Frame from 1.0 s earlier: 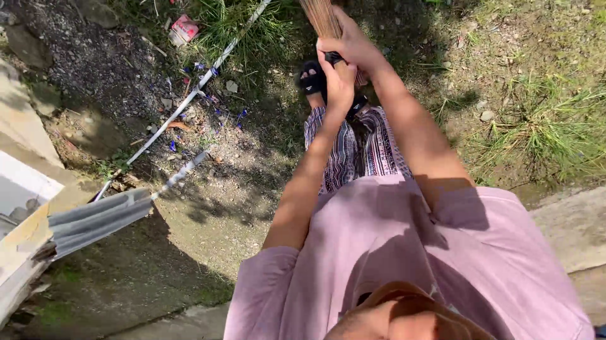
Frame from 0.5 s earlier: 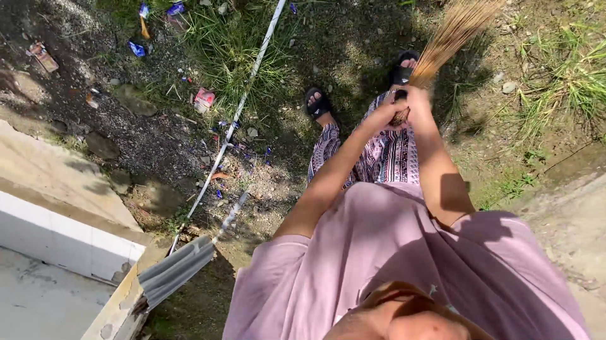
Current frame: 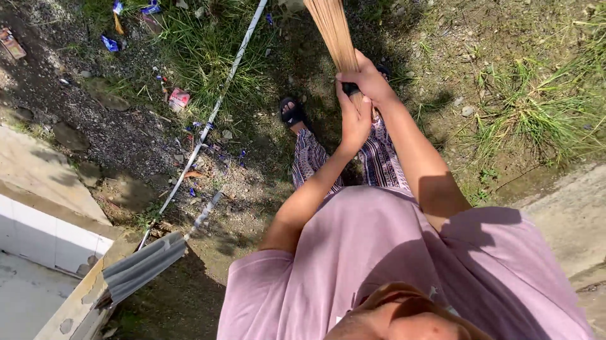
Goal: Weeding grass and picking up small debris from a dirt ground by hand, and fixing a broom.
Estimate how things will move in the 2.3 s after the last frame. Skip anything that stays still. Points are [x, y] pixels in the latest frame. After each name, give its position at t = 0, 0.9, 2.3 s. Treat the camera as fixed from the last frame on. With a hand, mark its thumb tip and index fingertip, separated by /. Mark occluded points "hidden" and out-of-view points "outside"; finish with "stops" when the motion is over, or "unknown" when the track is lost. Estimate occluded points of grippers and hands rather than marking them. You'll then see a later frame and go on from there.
brown stick broom: [335, 38] [379, 38] [223, 78]
left hand: [368, 96]/[341, 77] [391, 111]/[366, 91] [265, 122]/[239, 114]
right hand: [339, 76]/[337, 53] [375, 92]/[377, 75] [239, 107]/[235, 76]

